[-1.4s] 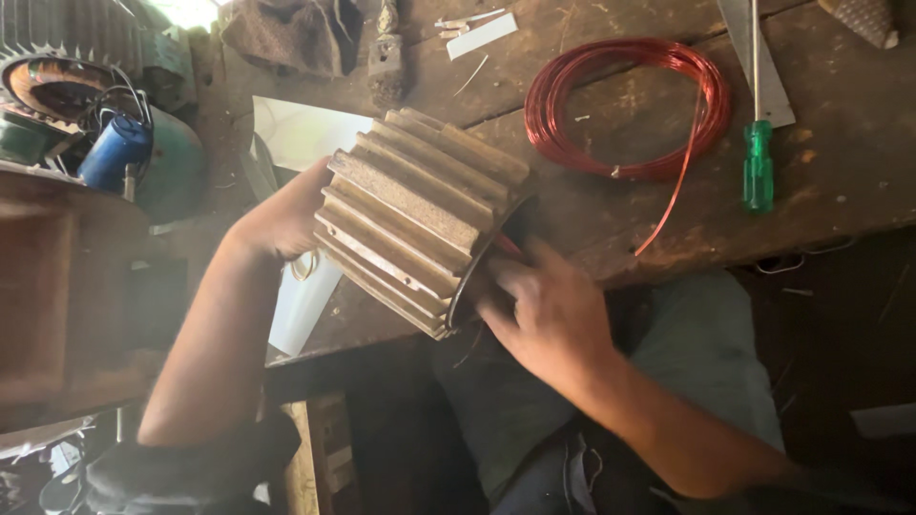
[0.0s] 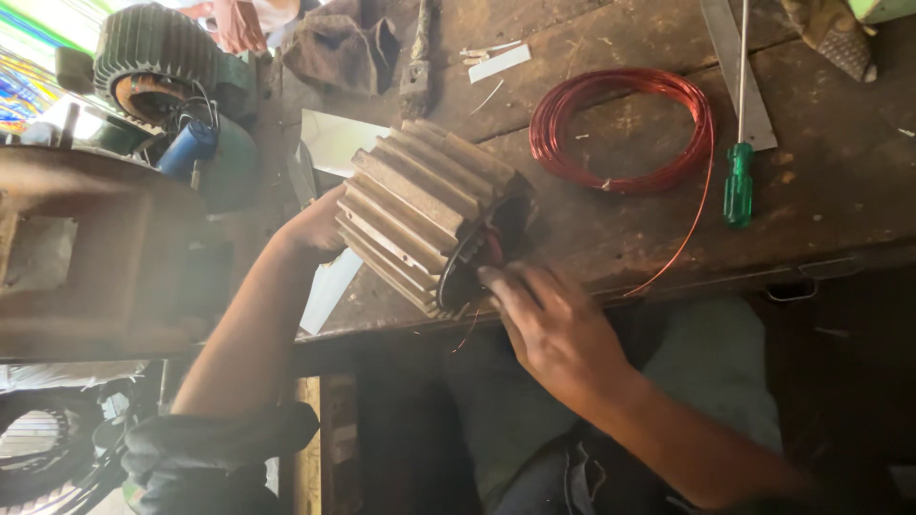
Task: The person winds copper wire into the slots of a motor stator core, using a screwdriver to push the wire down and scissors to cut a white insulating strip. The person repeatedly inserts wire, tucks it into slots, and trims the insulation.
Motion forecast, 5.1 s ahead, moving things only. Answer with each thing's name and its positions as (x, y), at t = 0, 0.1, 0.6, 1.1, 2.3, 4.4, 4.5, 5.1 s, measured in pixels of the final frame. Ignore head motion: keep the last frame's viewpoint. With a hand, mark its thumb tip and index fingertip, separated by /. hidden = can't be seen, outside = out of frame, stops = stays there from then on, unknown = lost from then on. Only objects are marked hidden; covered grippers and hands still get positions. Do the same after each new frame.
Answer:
green-handled screwdriver: (740, 149) (740, 149) (740, 149) (740, 149) (740, 149) outside (883, 483) (801, 357)
small copper winding bundle: (492, 249) (493, 250) (489, 247) (486, 245) (480, 249) (503, 270) stops
right hand: (499, 307)/(489, 272) (496, 306)/(489, 273) (490, 318)/(471, 261) (494, 289)/(479, 259) (491, 288)/(474, 270) outside outside outside/(769, 327)

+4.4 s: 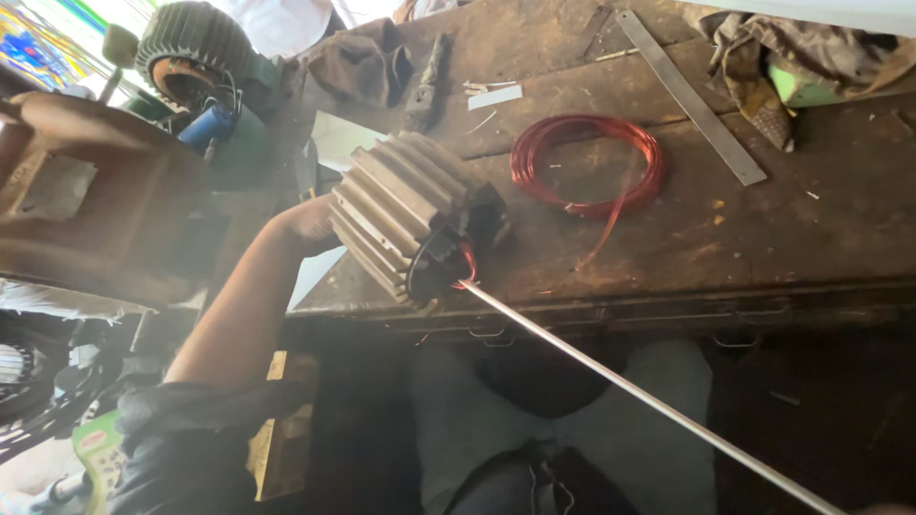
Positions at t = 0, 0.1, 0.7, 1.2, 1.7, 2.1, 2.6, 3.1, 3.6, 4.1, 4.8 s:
green-handled screwdriver: (801, 494) (729, 444) (691, 355) (765, 413) (679, 349) (685, 326) (773, 432) outside (682, 191) stops
brass-handled scissors: (309, 182) (309, 182) (309, 182) (309, 182) (309, 182) (309, 182) (309, 182) (309, 182) (309, 182) (309, 182) (374, 335)
small white insulation sheet: (315, 275) (315, 275) (315, 275) (315, 275) (315, 275) (315, 275) (315, 275) (315, 275) (315, 275) (302, 271) (292, 239)
left hand: (377, 211)/(400, 205) (377, 213)/(397, 205) (371, 216)/(392, 210) (370, 218)/(390, 213) (372, 217)/(392, 212) (370, 217)/(390, 211) (374, 213)/(391, 200) (262, 150)/(247, 123) (288, 295)/(254, 270) (286, 298)/(274, 290) (252, 282)/(247, 274)
right hand: outside/(905, 501) outside/(856, 481) (819, 430)/(674, 331) (854, 451)/(732, 401) (780, 419)/(653, 352) (789, 383)/(665, 324) (874, 454)/(756, 403) outside (495, 344)/(495, 313) (303, 278)/(290, 244) (377, 384)/(394, 383)

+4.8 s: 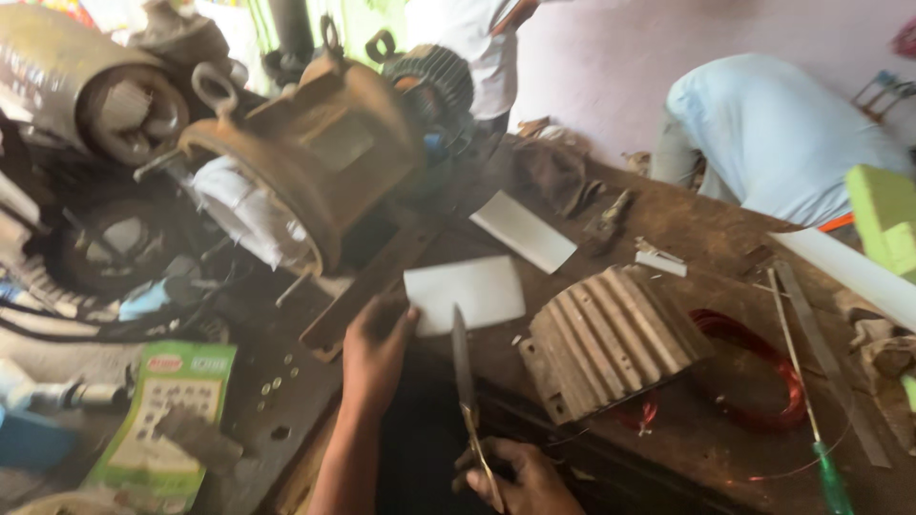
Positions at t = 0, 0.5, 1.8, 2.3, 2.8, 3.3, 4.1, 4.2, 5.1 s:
ribbed metal motor stator housing: (613, 342) (613, 342) (613, 342) (613, 342) (613, 342) (613, 342) (561, 340) stops
brass-handled scissors: (469, 415) (462, 386) (458, 287) stops
small white insulation sheet: (464, 295) (467, 297) (483, 313) stops
narrow white insulation strip: hidden hidden (485, 410) hidden hidden hidden hidden hidden (606, 414)
left hand: (413, 313)/(405, 300) (430, 306)/(421, 280) (467, 418)/(464, 399) (602, 474)/(630, 449) (637, 485)/(668, 471) (618, 501)/(636, 497) (547, 311)/(556, 291) (546, 312)/(552, 291) (539, 311)/(554, 275)
right hand: (468, 472)/(473, 476) (458, 423)/(466, 443) (503, 421)/(497, 389) (620, 477)/(635, 458) (643, 494)/(647, 485) outside/(667, 500) (606, 423)/(630, 416) (606, 416)/(647, 402) (610, 430)/(621, 426)

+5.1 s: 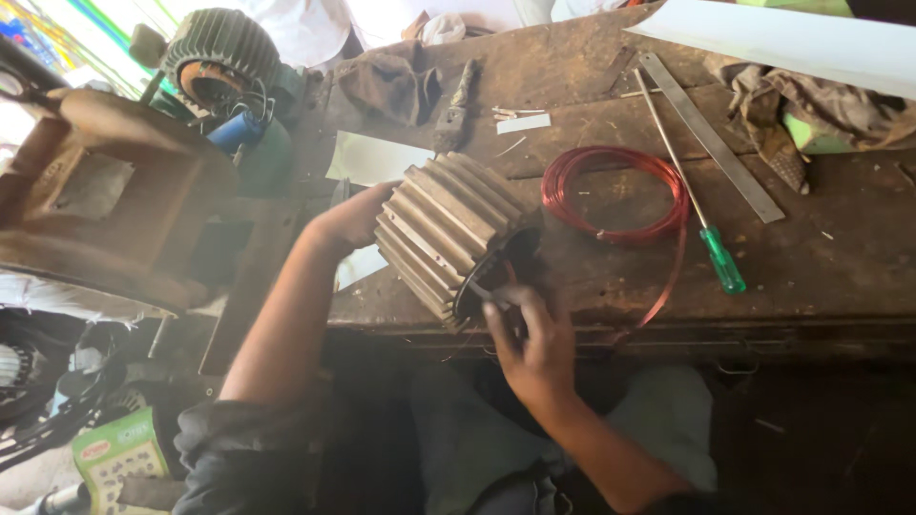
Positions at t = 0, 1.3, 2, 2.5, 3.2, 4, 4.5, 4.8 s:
ribbed metal motor stator housing: (458, 237) (467, 243) (475, 244) (464, 252) (459, 248) stops
large coil of copper wire: (614, 195) (614, 195) (614, 195) (642, 161) stops
left hand: (413, 225)/(419, 183) (415, 222)/(412, 206) (410, 216)/(402, 203) (378, 242)/(407, 212) (429, 225)/(441, 199) (431, 221)/(438, 191) (441, 202)/(458, 183) (425, 238)/(436, 198)
right hand: (491, 306)/(500, 297) (498, 302)/(502, 282) (524, 303)/(537, 275) (612, 207)/(638, 196) (547, 317)/(520, 304) (546, 286)/(552, 270) (512, 301)/(519, 294) (512, 290)/(511, 289)

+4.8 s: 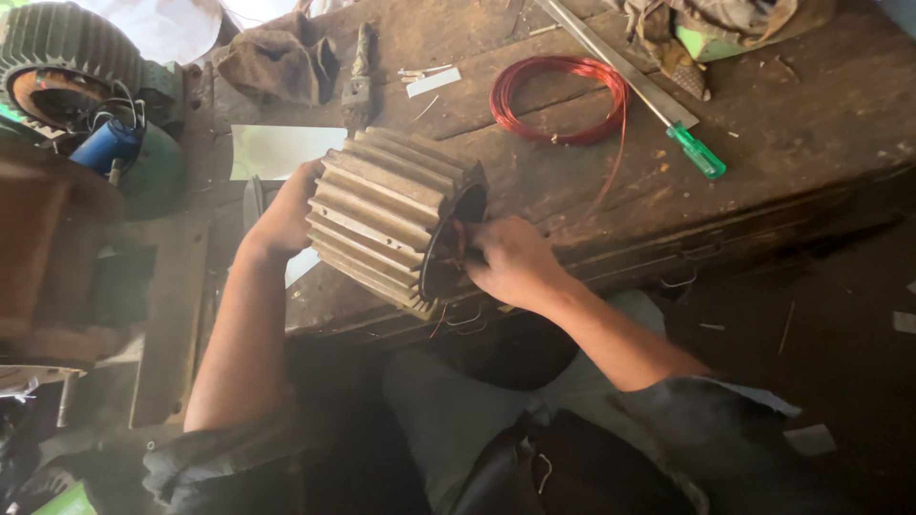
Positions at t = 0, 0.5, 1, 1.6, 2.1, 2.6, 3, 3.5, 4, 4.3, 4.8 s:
left hand: (359, 217)/(361, 172) (363, 210)/(363, 154) (360, 237)/(365, 171) (361, 229)/(368, 171) (367, 222)/(358, 160) (373, 213)/(373, 170) (366, 198)/(364, 165) (343, 181)/(347, 162) (355, 188)/(360, 165) (358, 186)/(357, 162) (358, 187)/(370, 162)
right hand: (460, 248)/(459, 246) (461, 247)/(464, 239) (459, 248)/(463, 223) (495, 253)/(496, 236) (494, 238)/(462, 239) (500, 238)/(483, 235) (504, 234)/(492, 231) (499, 243)/(483, 231) (466, 240)/(483, 217) (458, 239)/(470, 213) (469, 236)/(466, 216)

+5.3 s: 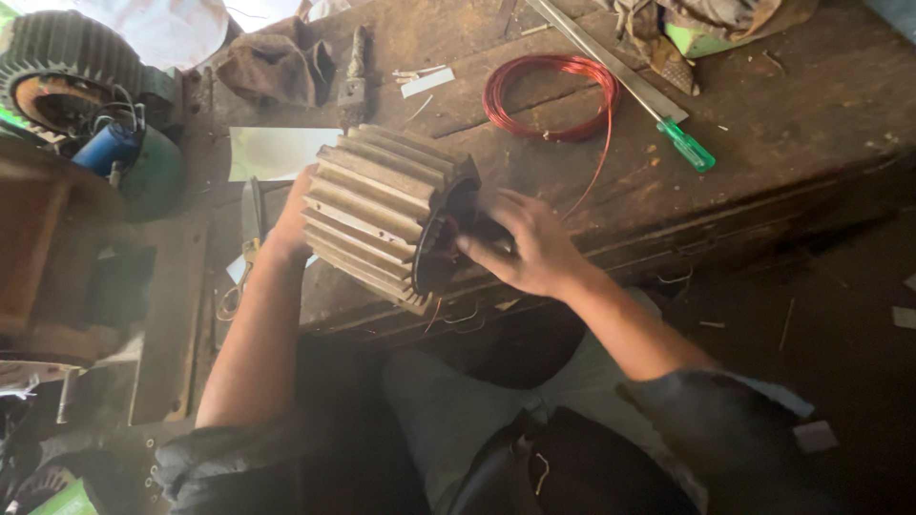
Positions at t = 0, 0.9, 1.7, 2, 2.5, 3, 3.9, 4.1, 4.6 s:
left hand: (354, 190)/(362, 169) (356, 231)/(361, 169) (349, 186)/(359, 163) (350, 191)/(356, 156) (364, 210)/(360, 155) (360, 219)/(362, 150) (360, 208)/(358, 167) (362, 209)/(362, 158) (351, 240)/(363, 182)
right hand: (458, 242)/(465, 215) (480, 256)/(468, 234) (489, 232)/(469, 214) (483, 237)/(462, 226) (479, 248)/(464, 216) (467, 257)/(464, 214) (464, 271)/(458, 232) (470, 267)/(453, 225) (475, 247)/(451, 224)

